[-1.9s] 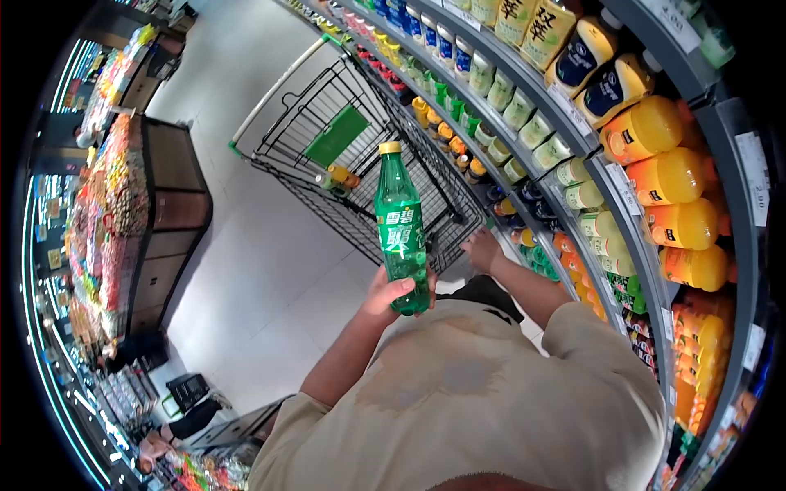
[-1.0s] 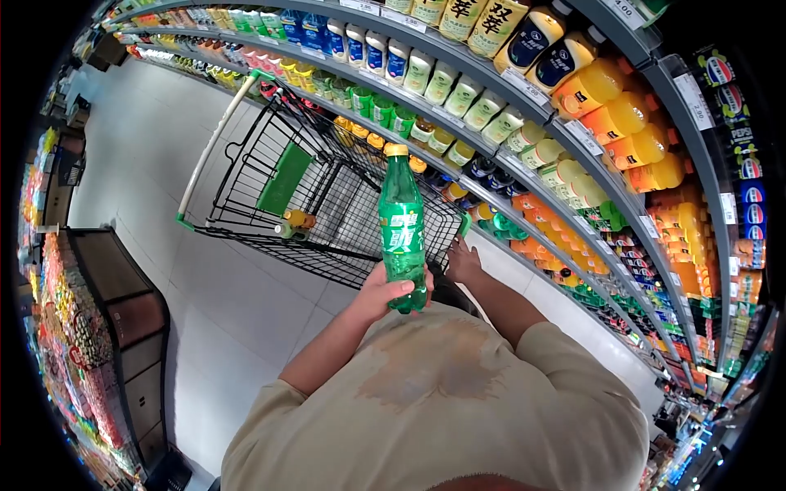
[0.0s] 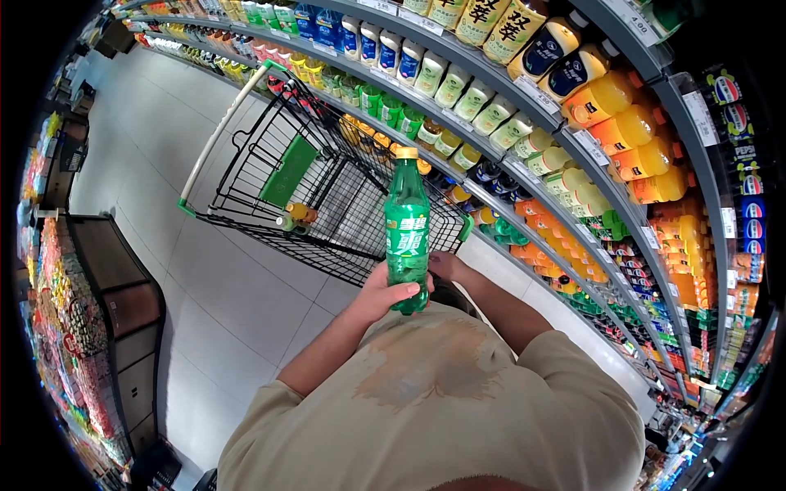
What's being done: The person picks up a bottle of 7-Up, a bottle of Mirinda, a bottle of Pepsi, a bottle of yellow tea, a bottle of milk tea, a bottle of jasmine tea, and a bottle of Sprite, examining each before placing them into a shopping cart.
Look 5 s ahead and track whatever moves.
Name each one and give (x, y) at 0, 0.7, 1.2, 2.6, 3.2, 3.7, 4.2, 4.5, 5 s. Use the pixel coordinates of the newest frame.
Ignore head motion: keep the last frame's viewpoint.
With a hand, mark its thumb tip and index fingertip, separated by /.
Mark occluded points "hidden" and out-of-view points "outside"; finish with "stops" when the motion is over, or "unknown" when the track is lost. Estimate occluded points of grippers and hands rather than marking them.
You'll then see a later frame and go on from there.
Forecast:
green Sprite bottle with yellow cap: (407, 232) (438, 222) (456, 224) (452, 225) (386, 227) (343, 212) (321, 214) (325, 207) (333, 204)
black wire shopping cart with green trim: (328, 189) (328, 189) (329, 192) (340, 196) (328, 195) (325, 197) (334, 205) (336, 204) (354, 206)
left hand: (416, 287)/(426, 268) (428, 280)/(425, 246) (283, 237)/(255, 231) (338, 265)/(326, 266) (349, 267)/(336, 267) (364, 271)/(351, 274) (380, 284)/(368, 283) stops
right hand: (429, 271)/(428, 262) (444, 231)/(421, 232) (482, 240)/(442, 224) (487, 234)/(441, 240) (397, 242)/(402, 219) (357, 226)/(353, 208) (338, 223)/(331, 206) (341, 222)/(338, 201) (452, 289)/(455, 279)

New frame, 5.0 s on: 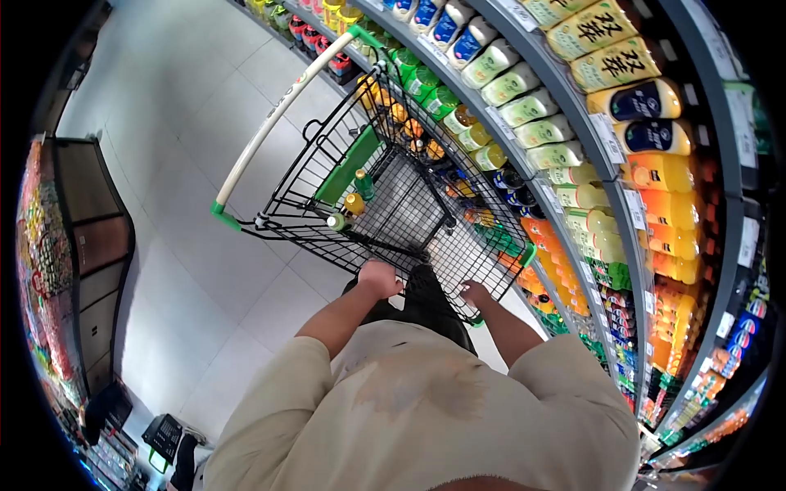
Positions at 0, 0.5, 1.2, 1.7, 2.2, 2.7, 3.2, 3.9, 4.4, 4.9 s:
green Sprite bottle with yellow cap: (364, 185) (368, 188) (361, 196) (368, 199) (355, 201) stops
black wire shopping cart with green trim: (387, 194) (389, 197) (386, 199) (396, 204) (410, 217) (425, 243) (428, 264) (409, 241) (415, 249) (408, 244)
left hand: (400, 284)/(386, 280) (363, 177)/(367, 171) (354, 191)/(354, 190) (368, 202)/(364, 187) (391, 301)/(389, 282) (381, 297)/(382, 282) (404, 318)/(400, 308) (395, 301)/(386, 288) (403, 315)/(396, 298) (394, 318)/(396, 297)
right hand: (459, 294)/(461, 284) (457, 316)/(457, 308) (462, 315)/(459, 309) (476, 310)/(473, 305) (477, 319)/(480, 316) (474, 324)/(474, 321) (457, 389)/(455, 388) (469, 386)/(467, 382) (476, 380)/(473, 376) (470, 377)/(468, 372)

